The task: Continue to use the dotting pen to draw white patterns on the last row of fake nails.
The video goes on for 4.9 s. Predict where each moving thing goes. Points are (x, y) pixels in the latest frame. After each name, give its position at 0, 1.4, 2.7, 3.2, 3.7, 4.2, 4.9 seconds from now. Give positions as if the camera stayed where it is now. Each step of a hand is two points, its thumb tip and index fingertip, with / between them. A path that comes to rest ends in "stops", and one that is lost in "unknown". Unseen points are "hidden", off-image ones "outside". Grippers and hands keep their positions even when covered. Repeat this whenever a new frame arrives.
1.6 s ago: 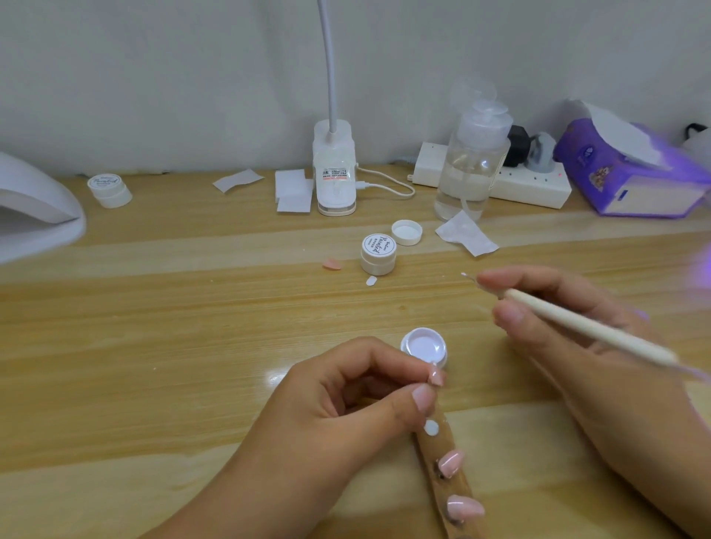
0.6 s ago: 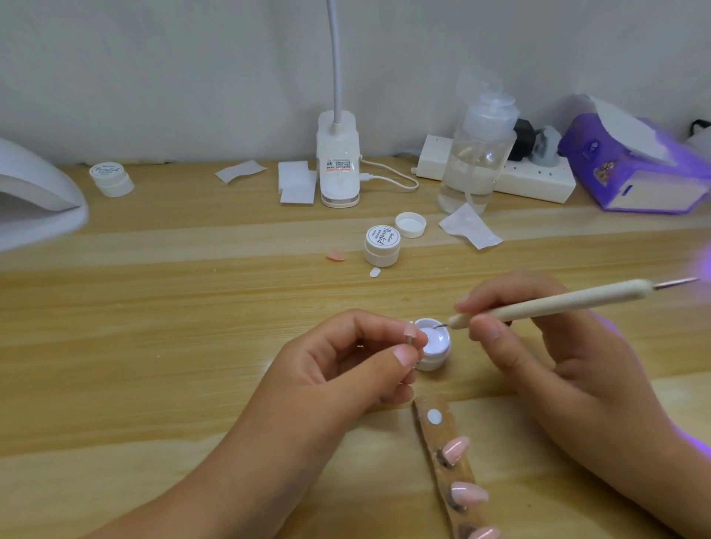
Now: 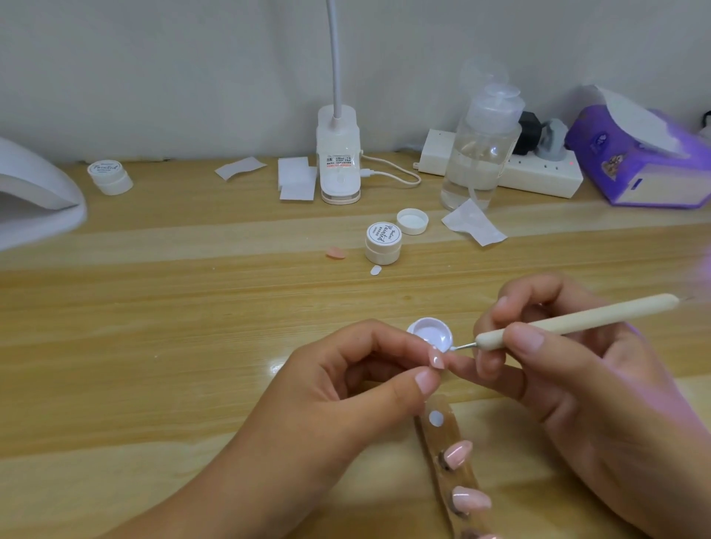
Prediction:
cream dotting pen: (578, 321) (574, 327) (576, 324) (556, 306) (542, 313) (564, 299) (557, 312)
small pink fake nail on metal stand: (437, 360) (435, 358) (436, 359) (408, 329) (401, 325) (424, 346) (428, 352)
left hand: (455, 396)/(451, 372) (442, 392)/(445, 372) (445, 392)/(448, 371) (414, 366)/(424, 346) (409, 358)/(417, 341) (427, 378)/(438, 359) (433, 384)/(443, 364)
right hand: (533, 347)/(511, 330) (513, 350)/(497, 340) (519, 345)/(500, 333) (468, 329)/(455, 321) (473, 343)/(457, 339) (539, 329)/(499, 311) (507, 358)/(486, 336)

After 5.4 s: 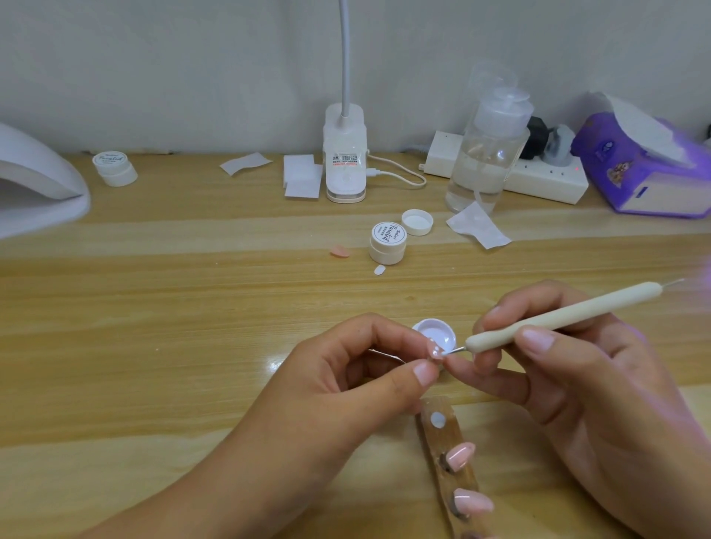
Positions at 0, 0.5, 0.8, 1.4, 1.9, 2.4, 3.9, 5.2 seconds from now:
cream dotting pen: (564, 317) (563, 316) (564, 316) (562, 316) (561, 317) (572, 318) (526, 292) (589, 327)
small pink fake nail on metal stand: (435, 351) (435, 350) (435, 351) (434, 350) (435, 351) (433, 353) (444, 407) (444, 407)
pink fake nail on metal stand: (460, 456) (460, 456) (460, 456) (460, 456) (460, 456) (460, 456) (458, 458) (433, 362)
left hand: (451, 387)/(452, 369) (440, 381)/(450, 366) (451, 385)/(451, 365) (445, 384)/(451, 365) (448, 380)/(453, 363) (435, 383)/(450, 370) (481, 477)/(453, 451) (434, 392)/(443, 380)
right hand: (523, 346)/(496, 341) (521, 345)/(494, 339) (523, 344)/(493, 340) (526, 349)/(498, 343) (524, 348)/(496, 342) (534, 344)/(508, 338) (474, 324)/(452, 314) (546, 357)/(517, 330)

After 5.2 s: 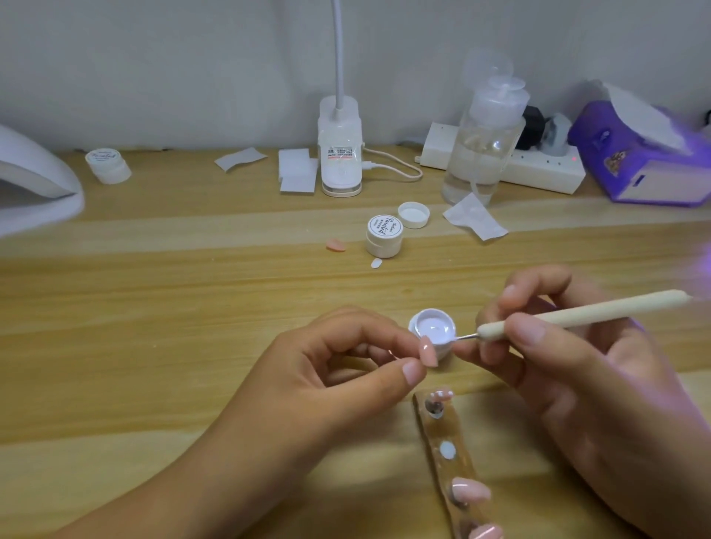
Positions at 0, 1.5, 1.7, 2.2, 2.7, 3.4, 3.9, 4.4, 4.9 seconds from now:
cream dotting pen: (583, 315) (591, 327) (591, 328) (584, 332) (592, 322) (596, 348) stops
pink fake nail on metal stand: (428, 352) (437, 370) (437, 371) (439, 373) (436, 371) (438, 376) stops
left hand: (430, 382)/(439, 370) (434, 384)/(442, 375) stops
right hand: (539, 345)/(513, 320) (520, 345)/(508, 344) (519, 348)/(506, 343) (514, 351)/(500, 346) (523, 349)/(507, 329) (519, 367)/(509, 355) stops

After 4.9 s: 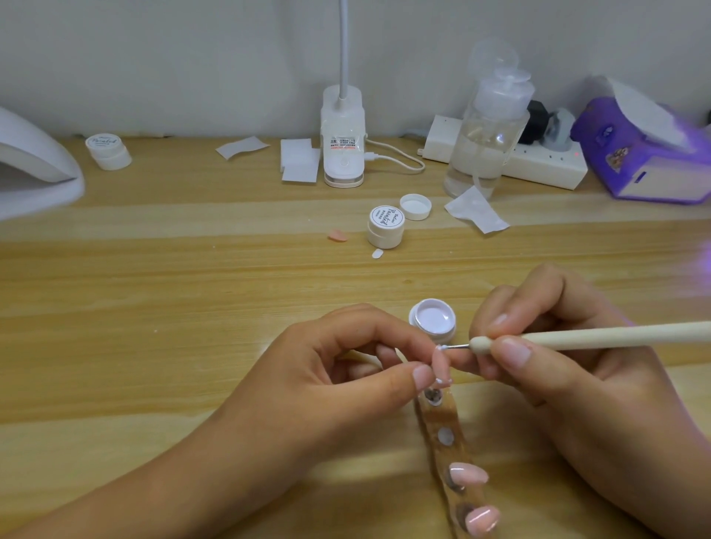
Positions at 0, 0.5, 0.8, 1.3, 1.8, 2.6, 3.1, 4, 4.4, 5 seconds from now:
cream dotting pen: (594, 338) (612, 327) (592, 260) (537, 280) (531, 282) (578, 272) (567, 301) (566, 306) stops
pink fake nail on metal stand: (440, 362) (440, 360) (435, 350) stops
right hand: (516, 351)/(508, 340) (528, 335)/(515, 320) (519, 285)/(489, 268) (471, 309)/(450, 309) (467, 313)/(448, 311) (520, 303)/(514, 283) (508, 339)/(515, 323) (521, 331)/(496, 326) stops

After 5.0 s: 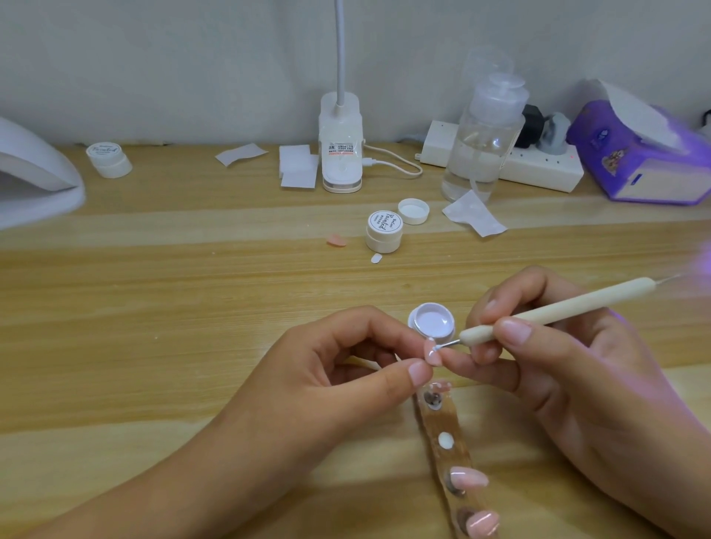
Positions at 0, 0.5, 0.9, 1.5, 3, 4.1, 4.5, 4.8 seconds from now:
cream dotting pen: (559, 311) (557, 312) (569, 300) (557, 269) (593, 293) (582, 317) (580, 321) (579, 323)
pink fake nail on metal stand: (432, 352) (431, 352) (432, 351) (383, 295) (422, 337) (429, 349) stops
left hand: (437, 383)/(445, 367) (435, 383)/(441, 367) (432, 379)/(441, 367) (393, 308)/(398, 309) (425, 372)/(427, 354) (435, 381)/(440, 366) stops
right hand: (518, 339)/(495, 332) (518, 339)/(492, 333) (528, 319)/(503, 300) (490, 302)/(467, 286) (561, 307)/(513, 294) (528, 341)/(509, 332) (520, 346)/(507, 340) (519, 347)/(504, 341)

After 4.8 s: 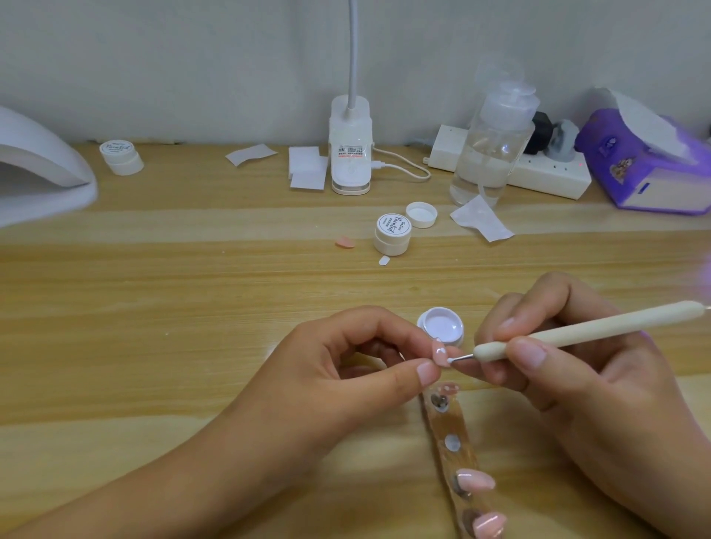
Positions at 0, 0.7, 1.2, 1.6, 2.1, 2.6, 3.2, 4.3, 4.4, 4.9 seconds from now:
cream dotting pen: (590, 330) (599, 326) (596, 339) (594, 342) (590, 342) (593, 340) (594, 340) (647, 306) (650, 303) (624, 306)
pink fake nail on metal stand: (440, 355) (439, 351) (440, 353) (440, 355) (440, 355) (441, 355) (441, 356) (425, 354) (449, 394) (463, 429)
left hand: (446, 383)/(451, 368) (446, 382)/(453, 366) (448, 381)/(453, 366) (447, 384)/(452, 368) (445, 385)/(453, 373) (447, 384)/(451, 370) (447, 384)/(451, 370) (449, 398)/(449, 379) (468, 427)/(468, 408) (453, 443)/(466, 429)
right hand: (530, 352)/(514, 346) (538, 347)/(528, 336) (531, 351)/(528, 349) (526, 349)/(525, 345) (520, 349)/(518, 347) (523, 350)/(521, 348) (522, 348)/(519, 346) (563, 303)/(562, 286) (560, 300)/(567, 287) (532, 305)/(531, 279)

